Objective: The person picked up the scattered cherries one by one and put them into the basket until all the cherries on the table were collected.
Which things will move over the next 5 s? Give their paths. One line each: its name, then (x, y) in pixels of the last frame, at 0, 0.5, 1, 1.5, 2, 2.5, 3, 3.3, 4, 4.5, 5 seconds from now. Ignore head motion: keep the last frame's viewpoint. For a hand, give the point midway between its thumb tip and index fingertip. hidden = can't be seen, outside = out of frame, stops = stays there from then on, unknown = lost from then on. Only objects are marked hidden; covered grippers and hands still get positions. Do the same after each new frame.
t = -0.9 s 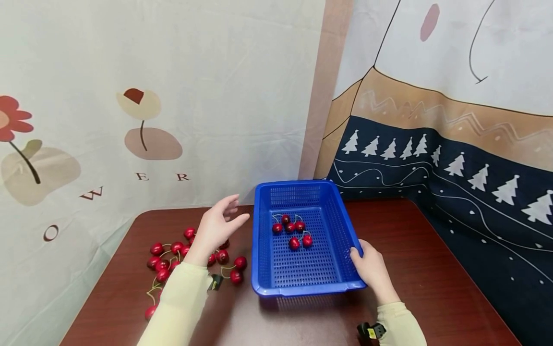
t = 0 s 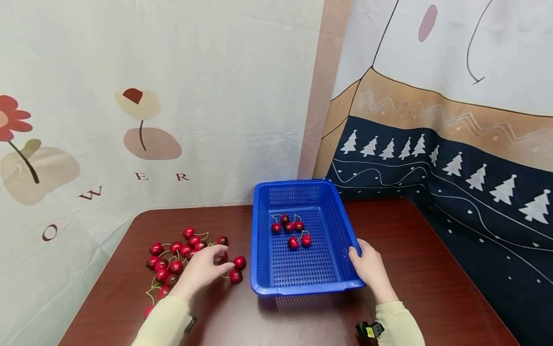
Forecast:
pair of red cherries: (238, 269) (238, 269) (238, 270) (236, 268) (232, 248) (236, 215) (259, 198) (277, 195) (310, 199) (313, 208) (314, 216)
left hand: (222, 257) (218, 267) (217, 271) (216, 268) (210, 250) (215, 221) (238, 203) (255, 199) (291, 201) (296, 209) (299, 216)

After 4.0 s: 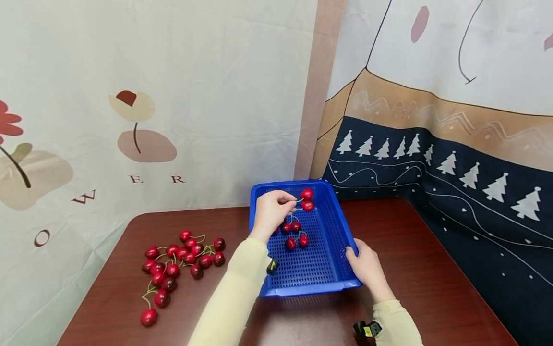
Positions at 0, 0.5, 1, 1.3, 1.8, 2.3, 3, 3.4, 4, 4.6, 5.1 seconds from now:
pair of red cherries: (307, 200) (310, 209) (311, 216) (311, 223) (312, 229) (310, 234) stops
left hand: (288, 202) (293, 210) (296, 217) (298, 223) (299, 227) (299, 228) (294, 218) (297, 204) (286, 187) (251, 195) (210, 212)

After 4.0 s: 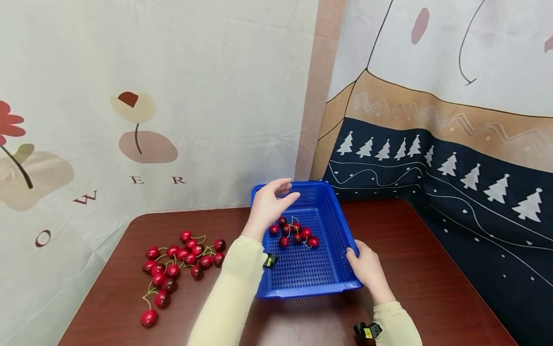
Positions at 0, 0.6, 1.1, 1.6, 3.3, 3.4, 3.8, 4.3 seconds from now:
left hand: (287, 188) (251, 196) (210, 213) (174, 239) unknown

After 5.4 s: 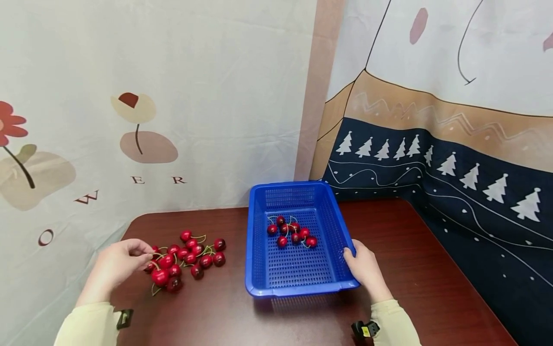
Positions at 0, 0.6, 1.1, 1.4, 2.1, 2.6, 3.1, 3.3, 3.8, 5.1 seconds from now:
pair of red cherries: (162, 269) (208, 250) (237, 238) (253, 232) (292, 226) (308, 239) (309, 255) (307, 259) (305, 263) (303, 262)
left hand: (143, 257) (188, 237) (219, 225) (236, 218) (277, 211) (297, 224) (303, 242) (302, 247) (300, 249) (285, 210)

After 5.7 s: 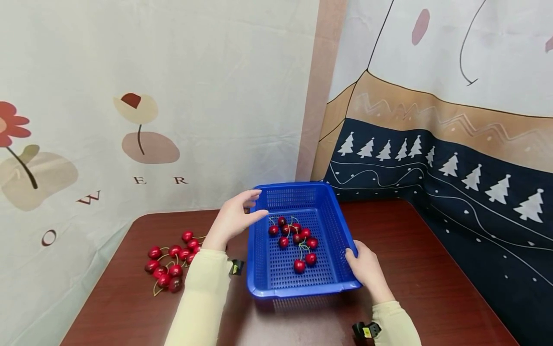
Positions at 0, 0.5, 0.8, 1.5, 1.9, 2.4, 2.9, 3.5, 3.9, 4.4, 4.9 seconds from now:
tangled bunch of red cherries: (200, 260) (200, 260) (200, 260) (200, 260) (205, 260) (206, 259) (207, 260) (206, 254) (207, 243) (208, 235) (219, 240)
left hand: (256, 202) (224, 206) (215, 216) (204, 237) (201, 244) (201, 248) (199, 246) (196, 238) (196, 230) (199, 220) (202, 227)

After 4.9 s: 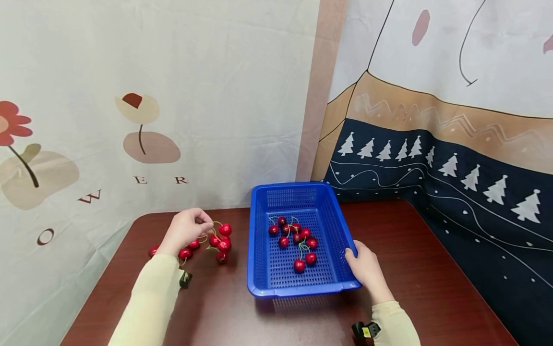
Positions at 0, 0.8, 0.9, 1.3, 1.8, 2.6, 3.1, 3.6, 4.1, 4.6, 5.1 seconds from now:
tangled bunch of red cherries: (219, 238) (225, 253) (227, 255) (231, 256) (232, 249) (230, 231) (270, 219) (305, 231) (320, 248) (319, 263) (319, 267)
left hand: (202, 227) (206, 246) (207, 247) (212, 247) (213, 241) (214, 219) (256, 205) (293, 215) (311, 233) (313, 249) (315, 249)

